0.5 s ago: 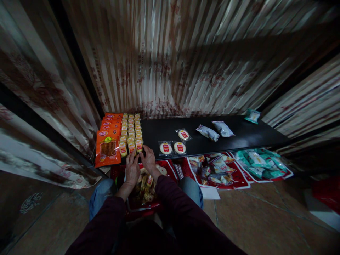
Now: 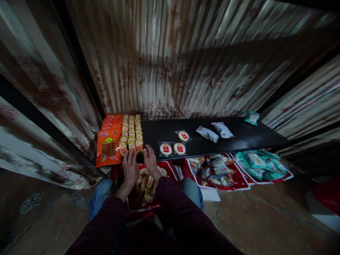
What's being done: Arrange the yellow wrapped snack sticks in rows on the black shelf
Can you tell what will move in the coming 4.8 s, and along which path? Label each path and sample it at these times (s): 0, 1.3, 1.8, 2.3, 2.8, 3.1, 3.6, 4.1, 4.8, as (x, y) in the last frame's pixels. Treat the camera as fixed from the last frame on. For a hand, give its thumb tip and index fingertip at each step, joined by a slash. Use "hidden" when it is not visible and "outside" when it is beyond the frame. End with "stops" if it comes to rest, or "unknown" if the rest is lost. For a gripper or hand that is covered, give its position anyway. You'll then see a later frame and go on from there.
left hand: (135, 161)/(137, 153) (136, 143)/(133, 135) (136, 127)/(132, 121) (136, 128)/(133, 123) (136, 125)/(133, 121) (136, 125)/(133, 121) (136, 126)/(134, 121) (149, 141)/(149, 135) (144, 179)/(150, 170)
right hand: (145, 149)/(145, 145) (143, 132)/(143, 128) (145, 124)/(144, 122) (142, 123)/(140, 120) (144, 116)/(143, 117) (143, 115)/(140, 117) (148, 118)/(144, 118) (153, 129)/(148, 129) (147, 164)/(144, 163)

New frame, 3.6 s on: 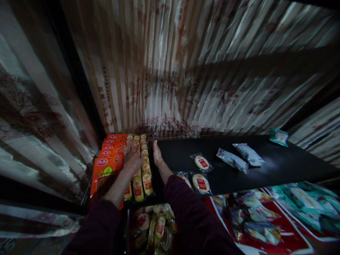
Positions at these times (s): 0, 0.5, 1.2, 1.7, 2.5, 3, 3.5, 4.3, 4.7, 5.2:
yellow wrapped snack stick: hidden hidden hidden hidden hidden (150, 252) (152, 252) outside stops
left hand: (143, 153)/(139, 145) (161, 178)/(161, 167) (156, 242)/(163, 223) outside unknown
right hand: (156, 140)/(151, 139) (165, 158)/(157, 155) (160, 217)/(154, 212) outside outside/(151, 252) outside/(151, 244) outside/(156, 248) (163, 254)/(163, 247) outside/(164, 245) outside/(164, 248)

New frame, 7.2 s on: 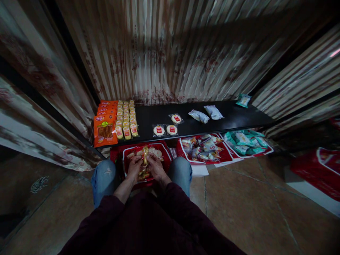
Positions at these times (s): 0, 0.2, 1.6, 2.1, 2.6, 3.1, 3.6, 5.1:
yellow wrapped snack stick: (145, 156) (146, 155) (145, 155) (144, 152) (144, 151) (145, 151) (146, 147) (146, 140)
left hand: (144, 160)/(142, 159) (145, 161)/(143, 158) (144, 159)/(144, 156) (145, 157)/(144, 154) (143, 152)/(141, 152) (145, 152)/(142, 153) (145, 150)/(145, 151) (144, 147)/(146, 145)
right hand: (148, 157)/(149, 155) (147, 157)/(150, 154) (150, 157)/(147, 153) (149, 155)/(146, 152) (148, 153)/(148, 150) (149, 154)/(147, 151) (147, 152)/(147, 149) (148, 145)/(149, 142)

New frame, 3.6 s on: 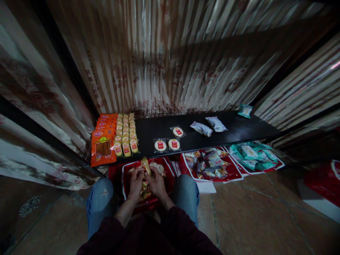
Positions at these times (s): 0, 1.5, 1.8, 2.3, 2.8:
yellow wrapped snack stick: (146, 166) (146, 158) (145, 148) (144, 136) (143, 131)
left hand: (144, 171)/(145, 172) (144, 167)/(145, 164) (142, 157)/(143, 151) (143, 145)/(143, 139) (144, 137)/(143, 133)
right hand: (147, 173)/(147, 168) (149, 164)/(149, 160) (148, 152)/(149, 148) (147, 142)/(146, 138) (146, 137)/(145, 135)

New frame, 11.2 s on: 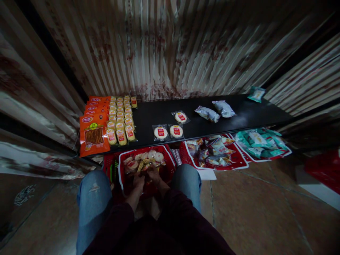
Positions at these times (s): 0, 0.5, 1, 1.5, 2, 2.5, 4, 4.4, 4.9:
yellow wrapped snack stick: (144, 167) (144, 167) (143, 167) (145, 168) (145, 165) (145, 158) (145, 162) (145, 160) (144, 153)

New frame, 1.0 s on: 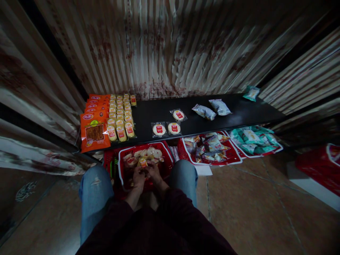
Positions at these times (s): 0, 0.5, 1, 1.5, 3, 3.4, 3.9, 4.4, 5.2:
yellow wrapped snack stick: (143, 163) (145, 163) (145, 160) (145, 153) (145, 156) (145, 155) (144, 148) (144, 142) (143, 135)
left hand: (143, 173)/(143, 168) (143, 172)/(143, 168) (144, 172)/(143, 161) (146, 165)/(143, 156) (144, 161)/(145, 159) (144, 161)/(145, 159) (141, 156)/(141, 153) (141, 150)/(141, 145) (139, 145)/(139, 139)
right hand: (146, 166)/(147, 163) (148, 167)/(148, 162) (148, 166)/(150, 159) (149, 160)/(151, 153) (154, 165)/(150, 158) (152, 164)/(146, 162) (146, 157)/(144, 151) (144, 148)/(145, 144) (147, 139)/(147, 135)

